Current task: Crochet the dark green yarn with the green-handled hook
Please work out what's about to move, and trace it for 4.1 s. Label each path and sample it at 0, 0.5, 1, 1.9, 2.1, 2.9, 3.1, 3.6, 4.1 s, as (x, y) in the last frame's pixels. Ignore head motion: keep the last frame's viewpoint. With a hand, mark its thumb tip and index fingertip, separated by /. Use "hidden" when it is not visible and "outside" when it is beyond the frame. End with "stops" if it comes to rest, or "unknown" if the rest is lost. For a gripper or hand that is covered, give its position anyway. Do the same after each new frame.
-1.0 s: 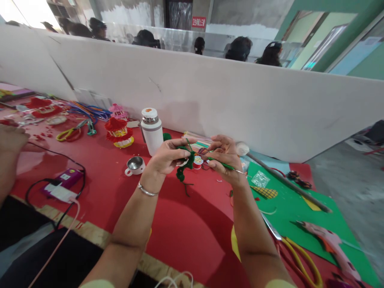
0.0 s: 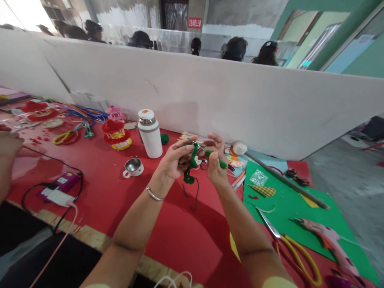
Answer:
green-handled crochet hook: (216, 159) (217, 162) (215, 166) (216, 158) (214, 162) (225, 161) (213, 168) (207, 168) (209, 169)
dark green crocheted yarn piece: (191, 163) (186, 167) (179, 165) (192, 162) (191, 154) (192, 169) (193, 160) stops
left hand: (194, 146)/(196, 140) (192, 151)/(196, 140) (185, 153)/(192, 144) (198, 150)/(196, 140) (198, 149)/(196, 143) (195, 161)/(199, 160) (195, 153)/(196, 151) (193, 156)/(194, 151) (191, 157)/(194, 151)
right hand: (212, 153)/(197, 156) (206, 162)/(199, 157) (201, 167)/(198, 158) (209, 149)/(198, 157) (208, 151)/(198, 154) (209, 153)/(204, 165) (198, 159)/(196, 162) (194, 165)/(195, 157) (193, 167)/(192, 159)

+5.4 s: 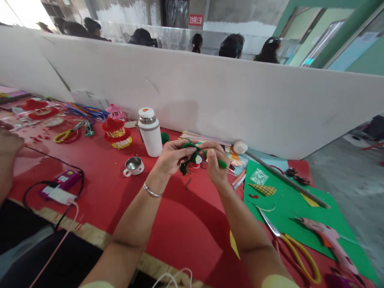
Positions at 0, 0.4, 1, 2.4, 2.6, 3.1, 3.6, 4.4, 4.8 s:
green-handled crochet hook: (216, 160) (209, 166) (213, 163) (218, 160) (220, 161) (226, 164) (217, 155) (215, 160) (220, 157)
dark green crocheted yarn piece: (190, 159) (194, 154) (191, 159) (192, 162) (191, 162) (183, 166) (193, 159) (196, 151) (188, 168)
left hand: (198, 149)/(197, 144) (200, 147)/(197, 147) (194, 146)/(194, 144) (194, 150)/(194, 146) (193, 151)/(193, 146) (189, 157)/(192, 153) (199, 148)/(198, 146) (201, 145)/(198, 143) (195, 151)/(194, 148)
right hand: (209, 150)/(198, 155) (200, 161)/(198, 153) (206, 157)/(196, 155) (208, 165)/(199, 154) (208, 163)/(200, 154) (209, 159)/(203, 163) (211, 143)/(198, 143) (213, 153)/(197, 153) (214, 157)/(202, 155)

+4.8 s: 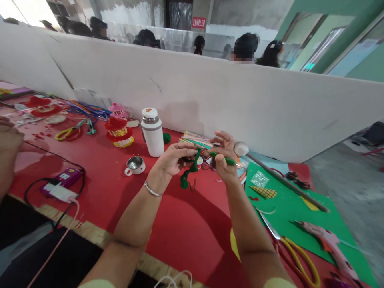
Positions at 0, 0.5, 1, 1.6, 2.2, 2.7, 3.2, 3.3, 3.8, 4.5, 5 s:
green-handled crochet hook: (223, 158) (224, 165) (231, 167) (232, 168) (220, 153) (221, 153) (221, 156) (222, 158) (226, 166) (229, 164) (223, 152)
dark green crocheted yarn piece: (190, 169) (187, 168) (184, 172) (187, 173) (195, 163) (195, 162) (192, 165) (189, 168) (183, 174) (187, 173) (194, 158)
left hand: (198, 152)/(196, 149) (193, 154)/(192, 151) (192, 161)/(195, 158) (195, 161)/(194, 163) (200, 152)/(196, 150) (200, 147)/(197, 148) (196, 147)/(193, 151) (194, 149)/(194, 153) (194, 155)/(191, 162) (197, 157)/(194, 163) (200, 150)/(199, 146)
right hand: (217, 158)/(205, 156) (208, 162)/(204, 156) (213, 166)/(207, 164) (212, 167)/(207, 163) (214, 141)/(203, 141) (218, 139)/(206, 138) (213, 149)/(201, 151) (213, 157)/(203, 156) (211, 170)/(204, 160) (215, 164)/(205, 164) (222, 139)/(208, 137)

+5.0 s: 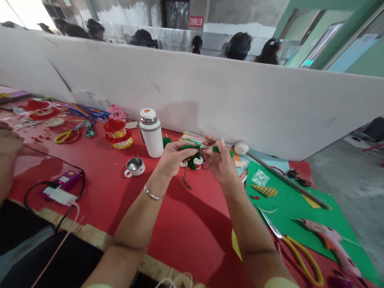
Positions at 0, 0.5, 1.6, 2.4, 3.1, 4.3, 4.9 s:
green-handled crochet hook: (222, 151) (221, 153) (220, 153) (226, 154) (249, 152) (235, 155) (227, 157)
dark green crocheted yarn piece: (193, 158) (192, 157) (198, 153) (201, 151) (217, 148) (209, 156) (204, 150)
left hand: (198, 150)/(198, 146) (200, 147)/(200, 145) (199, 146)/(202, 146) (185, 144)/(191, 132) (190, 156)/(196, 146) (204, 155)/(205, 142) (203, 147)/(199, 137)
right hand: (221, 138)/(207, 137) (217, 141)/(204, 143) (214, 143)/(201, 149) (217, 140)/(207, 149) (241, 136)/(228, 144) (224, 140)/(214, 152) (224, 145)/(208, 151)

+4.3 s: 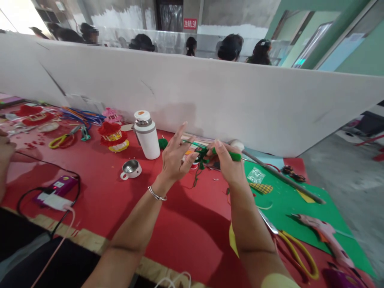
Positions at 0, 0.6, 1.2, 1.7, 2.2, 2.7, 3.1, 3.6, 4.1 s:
green-handled crochet hook: (227, 154) (219, 155) (210, 161) (213, 155) (211, 151) (207, 141) stops
dark green crocheted yarn piece: (202, 155) (197, 150) (196, 150) (192, 152) (190, 167) (189, 161) stops
left hand: (197, 154)/(199, 142) (196, 147)/(192, 137) (197, 148)/(193, 138) (192, 145)/(191, 140) (195, 150)/(192, 142) (191, 143)/(184, 143) stops
right hand: (216, 139)/(208, 151) (216, 144)/(201, 151) (204, 155)/(198, 151) (209, 145)/(197, 150) (209, 141)/(197, 155) (194, 152)/(192, 149) stops

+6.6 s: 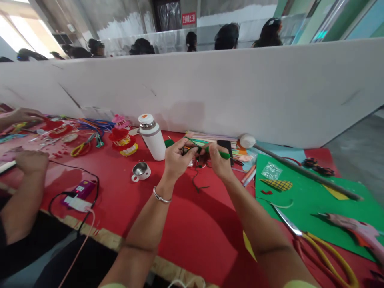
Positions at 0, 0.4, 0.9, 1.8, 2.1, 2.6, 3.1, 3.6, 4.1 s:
green-handled crochet hook: (218, 153) (216, 153) (212, 150) (212, 149) (214, 153) (216, 154) (222, 155) (208, 167) (215, 165)
dark green crocheted yarn piece: (199, 155) (195, 153) (191, 157) (197, 167) (201, 170) (204, 173) (201, 174) (196, 153) (192, 161)
left hand: (199, 149)/(195, 137) (196, 146)/(195, 141) (195, 144)/(190, 132) (197, 154)/(199, 143) (196, 157)/(200, 148) (198, 163)/(204, 151) (195, 164)/(202, 153) (194, 151)/(195, 142) (188, 158)/(191, 154)
right hand: (211, 143)/(201, 154) (210, 144)/(200, 153) (214, 140)/(203, 158) (209, 139)/(203, 156) (207, 146)/(203, 158) (207, 151)/(205, 164) (207, 154)/(203, 164) (195, 158)/(195, 157) (200, 162)/(194, 165)

